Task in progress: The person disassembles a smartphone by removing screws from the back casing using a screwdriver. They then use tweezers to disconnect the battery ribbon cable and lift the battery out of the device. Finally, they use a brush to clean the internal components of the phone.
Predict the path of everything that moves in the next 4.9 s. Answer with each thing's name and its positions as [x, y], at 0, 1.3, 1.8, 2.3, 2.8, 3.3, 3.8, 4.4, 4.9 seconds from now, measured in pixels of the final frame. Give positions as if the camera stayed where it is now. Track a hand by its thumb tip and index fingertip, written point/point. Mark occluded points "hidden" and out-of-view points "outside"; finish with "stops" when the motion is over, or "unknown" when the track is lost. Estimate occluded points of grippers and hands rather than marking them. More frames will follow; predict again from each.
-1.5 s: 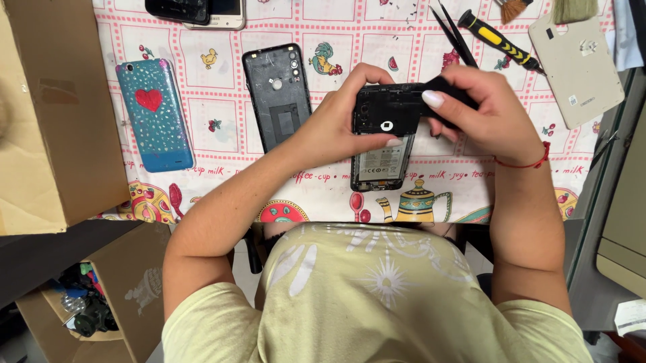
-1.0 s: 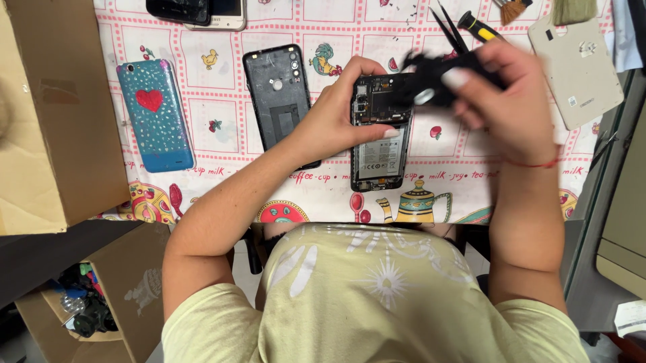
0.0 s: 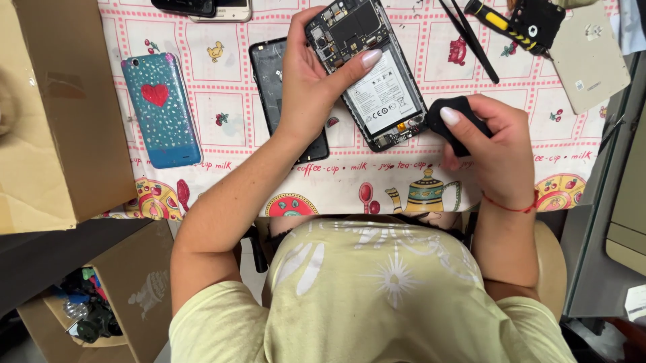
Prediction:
opened smartphone body: [367, 73] [397, 112] stops
black plastic pry tool: [456, 123] [521, 87] [408, 161] [413, 170] [415, 172] [417, 170] [417, 171] [474, 125] [470, 132]
black tweezers: [470, 38] [470, 38] [470, 38] [470, 38] [470, 38] [470, 38] [470, 38] [470, 38] [462, 26]
phone battery with white label: [380, 97] [397, 127] stops
left hand: [372, 59]/[332, 16] [405, 101]/[384, 53] [361, 173]/[407, 66] [371, 176]/[405, 47] [371, 177]/[404, 48] [372, 175]/[405, 49] [374, 176]/[405, 50] [373, 174]/[405, 55] [371, 174]/[399, 54]
right hand: [446, 113]/[445, 129] [511, 84]/[519, 69] [424, 173]/[415, 161] [422, 179]/[406, 171] [422, 175]/[409, 169] [425, 175]/[412, 166] [431, 180]/[415, 161] [461, 130]/[489, 105] [479, 33]/[486, 26]

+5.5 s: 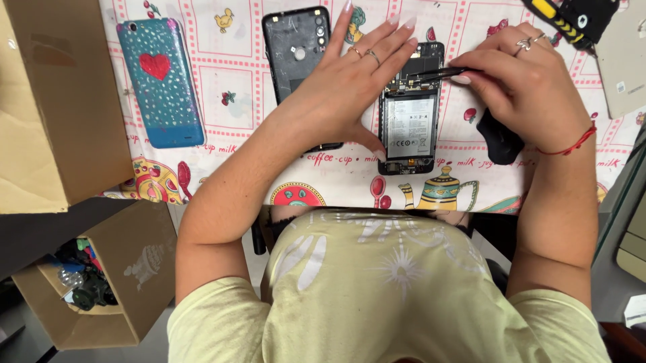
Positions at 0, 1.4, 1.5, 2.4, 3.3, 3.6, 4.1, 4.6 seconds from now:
black tweezers: [451, 73] [445, 85] [445, 85] [440, 85] [439, 97] [451, 92] [473, 82] [479, 79]
left hand: [378, 158]/[414, 43] [376, 159]/[414, 44] [376, 160]/[414, 45] [376, 159]/[414, 46] [373, 161]/[411, 46] [373, 160]/[412, 47] [400, 106]/[391, 77] [402, 87]/[393, 87]
right hand: [461, 72]/[454, 63] [452, 78]/[449, 75] [453, 78]/[449, 75] [445, 86]/[445, 79] [453, 91]/[447, 91] [464, 93]/[456, 88] [472, 89]/[466, 74] [476, 88]/[470, 71]

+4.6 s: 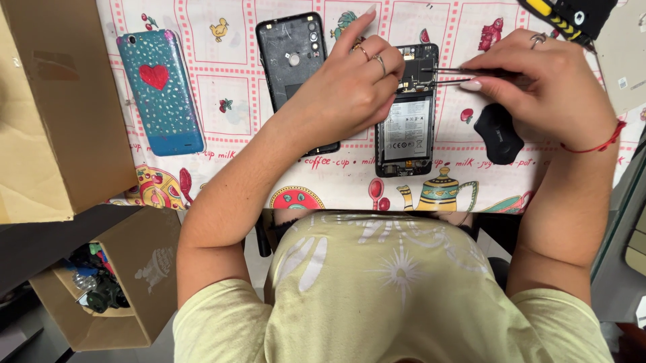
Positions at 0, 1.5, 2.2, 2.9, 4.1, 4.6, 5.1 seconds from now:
black tweezers: [470, 76] [474, 96] [405, 58] [320, 57] [597, 69] stops
phone battery with white label: [406, 128] [413, 120] [396, 78] [306, 73] [328, 74] stops
long brown-handled paintbrush: hidden hidden outside outside outside outside [565, 22]
left hand: [395, 85]/[386, 86] [418, 122]/[396, 113] outside/[227, 15] outside outside/[304, 29] outside/[315, 25] outside/[309, 24]
right hand: [470, 84]/[464, 67] [464, 106]/[463, 97] [432, 60]/[439, 56] [354, 50]/[368, 47] outside outside [441, 42]/[436, 39]

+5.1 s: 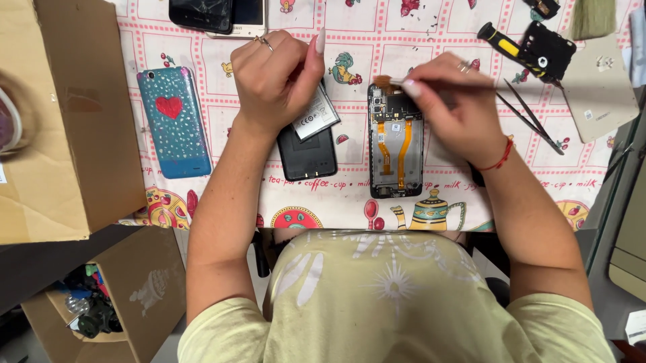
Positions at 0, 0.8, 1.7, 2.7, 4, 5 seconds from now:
long brown-handled paintbrush: [495, 87] [499, 103] [463, 70] [501, 75] [413, 151] [410, 142]
right hand: [412, 87]/[408, 84] [407, 87]/[404, 84] [407, 96]/[405, 109] [430, 74]/[428, 82] [401, 182]/[418, 184] [413, 186]/[424, 183]

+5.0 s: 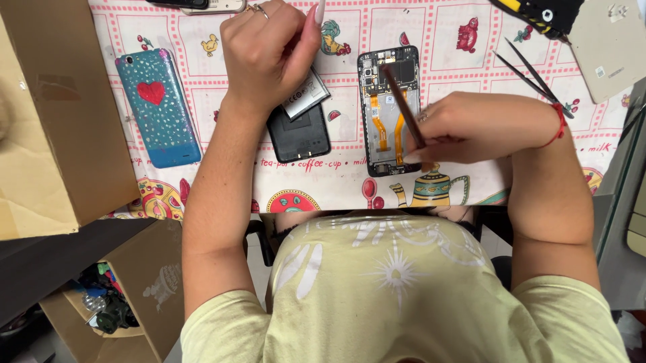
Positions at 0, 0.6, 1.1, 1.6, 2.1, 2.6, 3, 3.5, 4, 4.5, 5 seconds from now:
long brown-handled paintbrush: [406, 113] [455, 67] [470, 105] [466, 68] [466, 20] [419, 61] [399, 115] [409, 50] [466, 62] [517, 136] [517, 136]
left hand: [313, 9]/[291, 43] [314, 8]/[293, 43] [314, 11]/[291, 46] [315, 9]/[294, 43] [315, 8]/[293, 43] [315, 9]/[292, 43] [313, 10]/[291, 45] [303, 23]/[288, 53] [296, 41]/[292, 41] [368, 87]/[339, 5] [211, 3]/outside
right hand: [414, 163]/[426, 160] [388, 121]/[379, 126] [376, 121]/[369, 116] [367, 108]/[362, 108] [412, 23]/[413, 43] [401, 117]/[414, 123] [405, 173]/[408, 176] [416, 89]/[448, 109] [511, 108]/[513, 115] [388, 64]/outside outside

